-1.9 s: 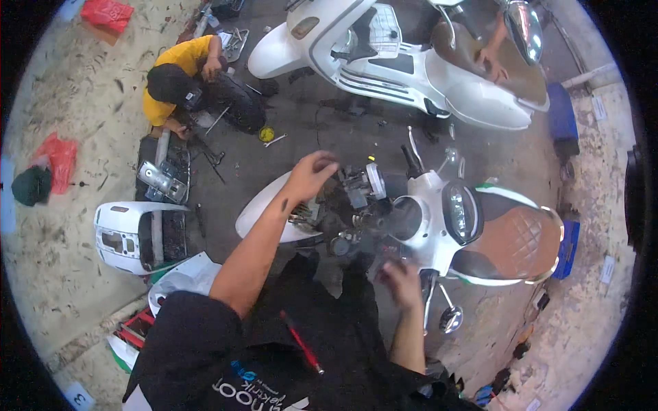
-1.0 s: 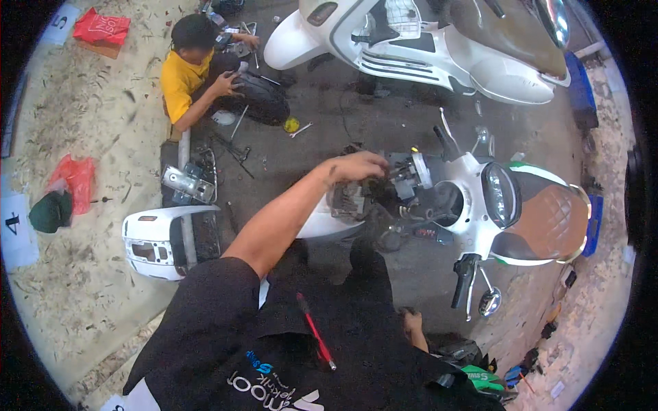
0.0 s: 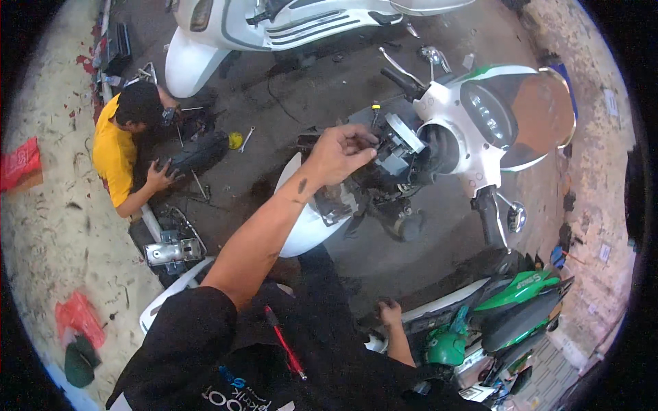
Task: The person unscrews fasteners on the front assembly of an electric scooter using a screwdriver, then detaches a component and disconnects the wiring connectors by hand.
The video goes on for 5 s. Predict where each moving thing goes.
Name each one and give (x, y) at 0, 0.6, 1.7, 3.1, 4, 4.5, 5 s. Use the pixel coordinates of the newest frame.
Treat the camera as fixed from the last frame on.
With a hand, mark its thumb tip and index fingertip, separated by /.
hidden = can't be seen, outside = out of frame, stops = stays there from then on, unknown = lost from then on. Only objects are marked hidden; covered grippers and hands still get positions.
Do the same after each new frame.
left hand: (375, 152)/(376, 138) (379, 162)/(379, 144) (381, 159)/(386, 143) (386, 159)/(386, 141) (372, 161)/(375, 156) (378, 159)/(377, 153) (380, 144)/(378, 136)
right hand: (378, 298)/(379, 297) (328, 281)/(331, 279) (325, 278)/(330, 275) (324, 271)/(331, 268) (381, 163)/(378, 168) (387, 163)/(392, 163) (382, 167)/(389, 163)

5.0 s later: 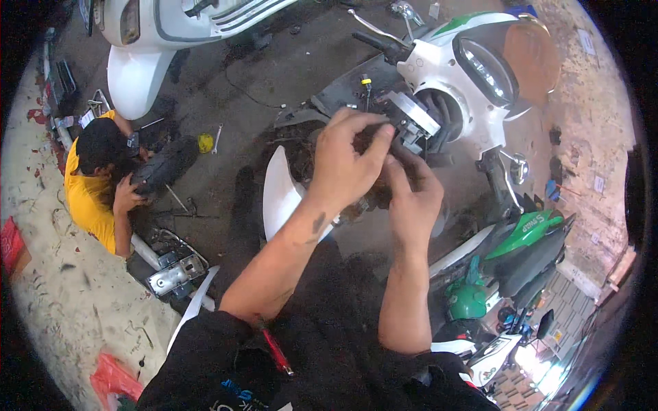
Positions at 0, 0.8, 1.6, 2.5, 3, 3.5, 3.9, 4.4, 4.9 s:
thin black cable with metal end fitting: (392, 140) (375, 137) (372, 140) (356, 145) (392, 159) (386, 156) (387, 162) (397, 162) (394, 146)
left hand: (383, 128)/(377, 117) (375, 134)/(376, 123) (382, 125)/(376, 125) (357, 134)/(352, 133) (377, 156)/(385, 142) (378, 142)/(386, 131) (384, 143)/(385, 133) (388, 158)/(386, 150) (393, 134)/(385, 139)
right hand: (390, 155)/(394, 146) (360, 175)/(361, 155) (376, 147)/(357, 135) (357, 156)/(360, 147) (385, 170)/(387, 166) (378, 168)/(388, 165) (389, 176)/(394, 170) (381, 173)/(392, 169) (390, 151)/(397, 154)

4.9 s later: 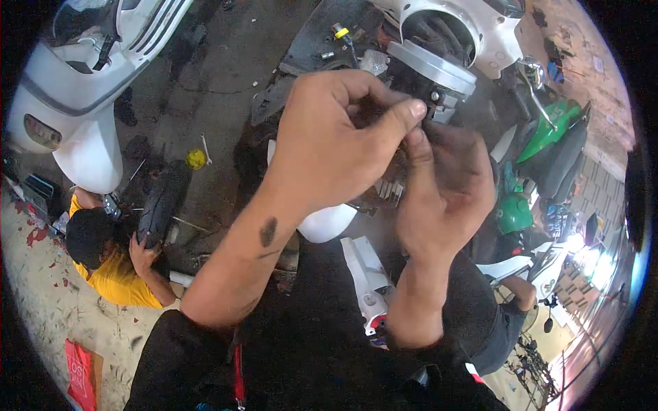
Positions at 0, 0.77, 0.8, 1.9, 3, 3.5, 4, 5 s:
thin black cable with metal end fitting: (421, 122) (411, 111) (414, 111) (437, 130) (421, 136) (432, 122) (430, 127) (429, 128)
left hand: (416, 108)/(404, 115) (404, 108)/(401, 103) (403, 107)/(402, 101) (419, 132)/(414, 118) (398, 109)/(397, 99) (420, 130)/(410, 115) (418, 116)/(410, 125) (417, 107)/(396, 82)
right hand: (416, 130)/(426, 130) (419, 124)/(422, 113) (420, 124)/(424, 114) (386, 157)/(404, 147) (418, 146)/(410, 142) (427, 145)/(414, 142) (423, 147)/(413, 143) (427, 139)/(423, 131)

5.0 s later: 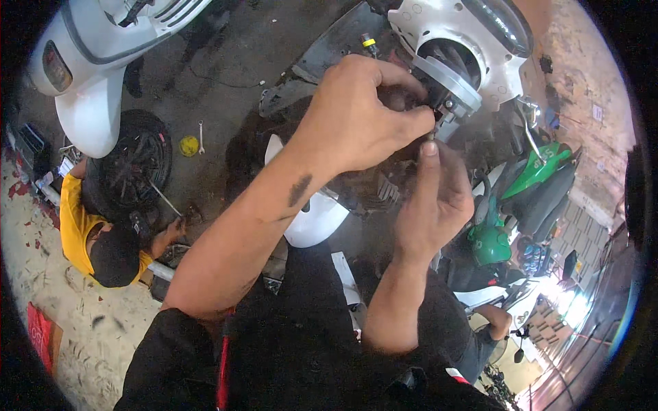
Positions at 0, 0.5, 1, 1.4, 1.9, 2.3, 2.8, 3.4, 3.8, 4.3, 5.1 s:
left hand: (425, 115)/(408, 93) (388, 154)/(390, 132) (391, 176)/(394, 153) (396, 179)/(405, 158) (407, 170)/(399, 154) (417, 169)/(412, 154) (421, 166)/(417, 147) (433, 166)/(422, 152) (428, 169)/(421, 155) (428, 167)/(422, 154) (416, 162)/(414, 147)
right hand: (428, 145)/(424, 140) (437, 155)/(431, 145) (424, 185)/(419, 180) (443, 168)/(448, 162) (449, 142)/(455, 138) (455, 140)/(463, 142) (467, 147)/(470, 152) (471, 146)/(477, 150) (463, 146)/(473, 150) (467, 145)/(466, 153) (445, 193)/(438, 179)

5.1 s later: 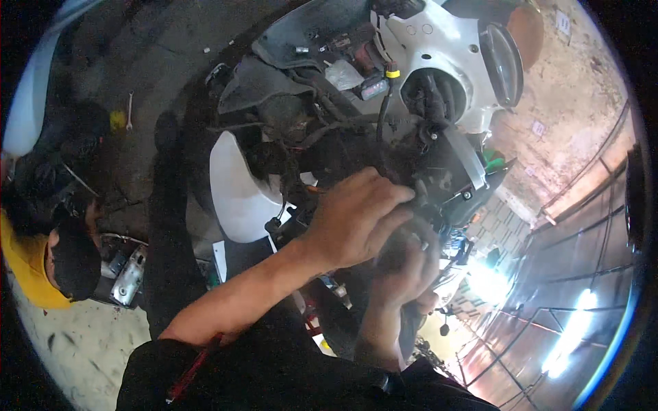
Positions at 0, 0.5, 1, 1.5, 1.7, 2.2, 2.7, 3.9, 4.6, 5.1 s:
thin black cable with metal end fitting: hidden hidden (402, 205) (406, 191) (412, 194) (422, 190) (424, 189) (422, 190) (423, 176) (425, 183)
left hand: (404, 211)/(405, 195) (410, 222)/(418, 205) (411, 198)/(414, 187) (417, 182)/(403, 167) (427, 185)/(413, 171) (425, 181)/(418, 171) (432, 180)/(422, 169) (431, 178)/(414, 178) (430, 172)/(416, 159) (428, 172)/(417, 159)
right hand: (419, 235)/(411, 217) (378, 217)/(373, 209) (388, 209)/(377, 199) (393, 199)/(396, 195) (397, 200)/(396, 196) (424, 202)/(397, 200) (424, 198)/(410, 198) (423, 200)/(416, 207) (420, 192)/(418, 188) (426, 197)/(423, 197)

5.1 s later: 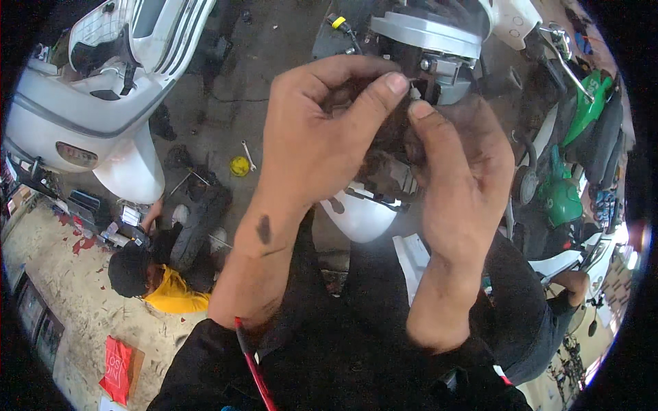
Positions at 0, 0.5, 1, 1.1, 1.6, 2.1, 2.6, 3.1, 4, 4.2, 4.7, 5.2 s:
thin black cable with metal end fitting: (414, 92) (416, 92) (415, 89) (418, 93) (419, 95) (418, 89) (421, 93) (420, 90) (433, 87) (439, 87) (442, 97) (443, 97)
left hand: (400, 77)/(394, 73) (395, 72)/(391, 83) (400, 69)/(393, 70) (400, 67)/(398, 76) (393, 60)/(391, 74) (402, 81)/(395, 69) (404, 85)/(400, 75) (401, 69)/(408, 66) (414, 71)/(424, 39) (417, 78)/(417, 35) (418, 67)/(416, 34) (433, 65)/(420, 28)
right hand: (423, 107)/(427, 112) (419, 99)/(425, 115) (423, 103)/(428, 119) (422, 106)/(427, 120) (426, 102)/(432, 128) (429, 95)/(430, 121) (429, 100)/(430, 115) (422, 101)/(429, 121) (431, 95)/(430, 109) (431, 93)/(437, 99) (437, 105)/(439, 108) (434, 103)/(440, 112)

